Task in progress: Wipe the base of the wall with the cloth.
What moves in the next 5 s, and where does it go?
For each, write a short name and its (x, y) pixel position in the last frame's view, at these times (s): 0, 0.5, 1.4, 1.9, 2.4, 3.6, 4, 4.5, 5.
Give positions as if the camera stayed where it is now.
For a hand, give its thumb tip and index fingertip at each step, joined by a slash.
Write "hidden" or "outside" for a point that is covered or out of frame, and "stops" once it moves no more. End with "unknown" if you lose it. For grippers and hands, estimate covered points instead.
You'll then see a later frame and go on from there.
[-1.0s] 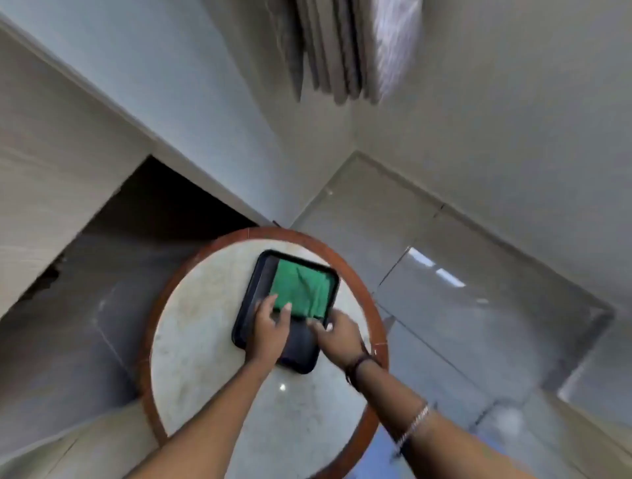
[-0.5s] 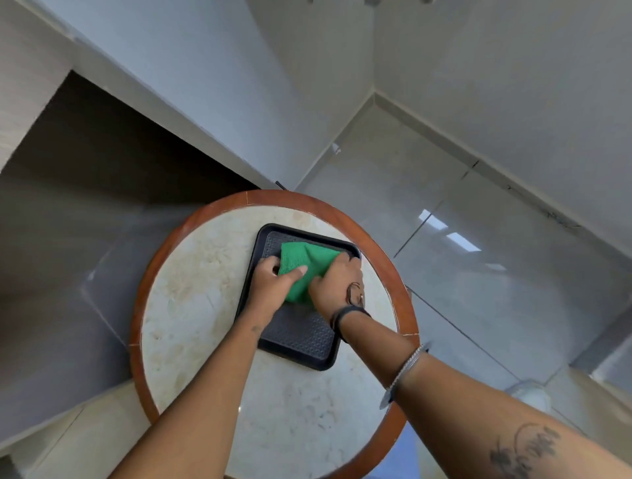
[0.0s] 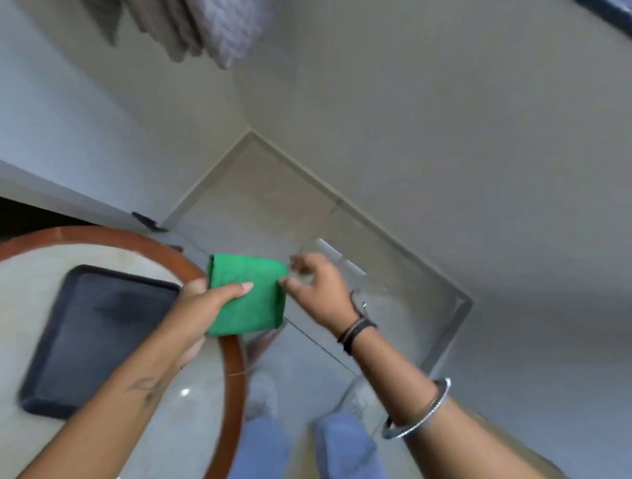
green cloth: (248, 293) (339, 236) (393, 250) (346, 214) (408, 257) (396, 249) (381, 238) (399, 254) (419, 271)
left hand: (250, 288)/(251, 282) (346, 238)/(342, 238) (402, 236)/(405, 242) (350, 203)/(356, 205) (411, 241)/(418, 250) (379, 231)/(386, 238) (376, 230)/(379, 233) unknown
right hand: (283, 280)/(291, 262) (424, 203)/(443, 172) (424, 189)/(439, 172) (423, 189)/(440, 170) (425, 189)/(443, 170) (429, 203)/(437, 187) (429, 203)/(438, 186) (430, 205)/(436, 188) (430, 215)/(432, 198)

